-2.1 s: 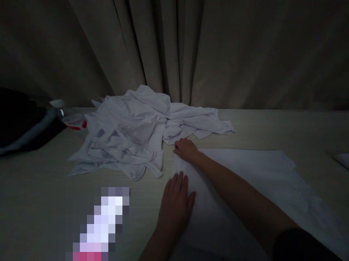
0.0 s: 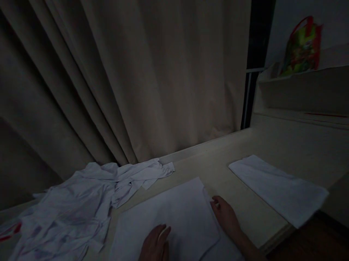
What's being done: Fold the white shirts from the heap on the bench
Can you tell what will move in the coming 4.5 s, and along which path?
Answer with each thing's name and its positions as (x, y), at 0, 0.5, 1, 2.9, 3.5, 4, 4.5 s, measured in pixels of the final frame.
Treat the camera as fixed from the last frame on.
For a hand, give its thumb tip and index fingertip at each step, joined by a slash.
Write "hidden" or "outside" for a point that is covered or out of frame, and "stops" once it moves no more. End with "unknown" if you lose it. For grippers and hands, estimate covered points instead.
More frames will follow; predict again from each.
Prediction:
partly folded white shirt: (174, 228) (182, 209) (177, 210) (174, 243) (169, 249) (171, 243) (170, 242)
right hand: (213, 202)/(212, 199) (201, 184)/(202, 185) (201, 184)/(201, 184) (242, 251)/(244, 250) (232, 244)/(235, 242) outside outside

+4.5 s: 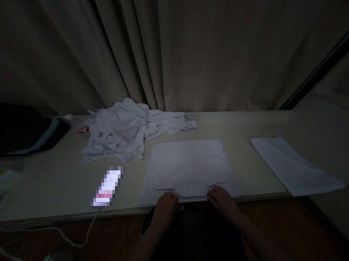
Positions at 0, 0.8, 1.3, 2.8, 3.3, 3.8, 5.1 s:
left hand: (174, 202)/(177, 202) (190, 199)/(191, 198) (191, 198)/(192, 196) (182, 201)/(184, 195) (177, 193)/(177, 192) (176, 193)/(175, 199) (186, 191)/(184, 191)
right hand: (212, 198)/(210, 198) (204, 199)/(202, 199) (206, 191)/(201, 188) (203, 197)/(197, 191) (206, 190)/(204, 187) (206, 186)/(205, 188) (199, 188)/(200, 188)

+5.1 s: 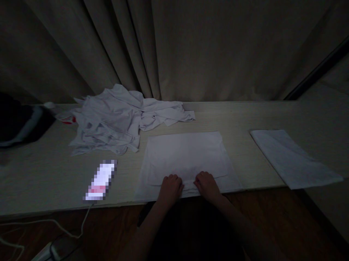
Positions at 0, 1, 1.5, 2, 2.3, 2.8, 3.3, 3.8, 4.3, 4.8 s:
left hand: (182, 185)/(180, 185) (185, 185)/(182, 185) (179, 190)/(179, 187) (179, 205)/(181, 190) (180, 208)/(181, 190) (184, 206)/(181, 190) (181, 208)/(185, 190) (180, 208)/(185, 189) (182, 205)/(185, 189) (179, 203)/(183, 187)
right hand: (196, 182)/(197, 182) (190, 183)/(194, 182) (199, 186)/(196, 183) (201, 196)/(197, 185) (203, 203)/(199, 188) (199, 202)/(199, 187) (204, 205)/(200, 187) (206, 206)/(200, 187) (210, 203)/(200, 187) (209, 200)/(201, 185)

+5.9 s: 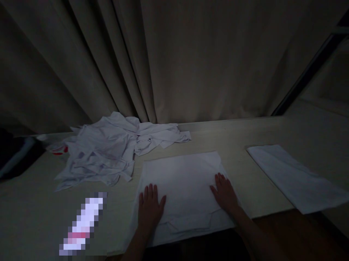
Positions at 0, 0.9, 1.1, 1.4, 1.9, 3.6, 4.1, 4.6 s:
left hand: (164, 196)/(156, 185) (163, 185)/(154, 176) (150, 180)/(142, 174) (142, 174)/(142, 184) (146, 172)/(145, 177) (232, 199)/(231, 201) (237, 208)/(235, 206) (215, 170)/(216, 170)
right hand: (211, 186)/(216, 175) (211, 173)/(216, 165) (215, 171)/(221, 164) (219, 162)/(220, 166) (219, 160)/(219, 163) (219, 166)/(218, 168) (221, 176)/(224, 180) (225, 188)/(226, 190)

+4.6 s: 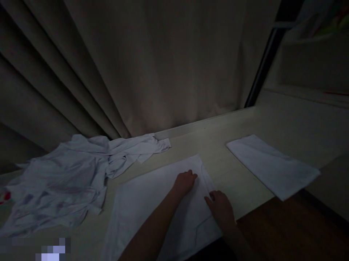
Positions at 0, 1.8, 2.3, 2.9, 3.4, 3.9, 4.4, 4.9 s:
partly folded white shirt: (162, 210) (164, 205) stops
left hand: (194, 179)/(196, 178) (200, 167)/(201, 168) (200, 165)/(200, 166) (204, 166)/(204, 161) (201, 168)/(200, 168) (201, 176)/(203, 170) (206, 178)/(204, 168) (209, 182)/(203, 167)
right hand: (206, 197)/(208, 198) (210, 201)/(209, 207) (214, 204)/(211, 203) (213, 202)/(210, 198) (208, 189)/(207, 187) (201, 185)/(201, 187) (207, 193)/(205, 193) (213, 213)/(216, 223)

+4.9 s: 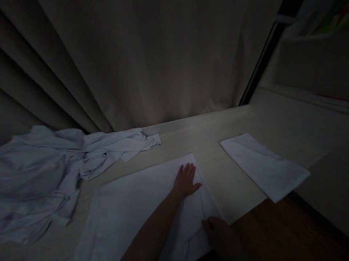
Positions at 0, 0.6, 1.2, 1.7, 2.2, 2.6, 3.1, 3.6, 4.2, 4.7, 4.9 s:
partly folded white shirt: (150, 212) (149, 223) (158, 228) (153, 225) (155, 228) (155, 228) (157, 224) (155, 225) (155, 226) (152, 226) (150, 226)
left hand: (202, 184)/(196, 167) (220, 249)/(206, 210) outside outside outside outside outside outside outside outside outside/(102, 246)
right hand: (205, 220)/(207, 231) (191, 185)/(190, 176) (187, 196)/(190, 178) (131, 210)/(120, 209) (90, 237)/(94, 234) (83, 234)/(90, 231) (84, 224)/(90, 222) (89, 218)/(93, 218) (86, 215)/(81, 211) (88, 216)/(89, 215) (89, 216)/(90, 214)

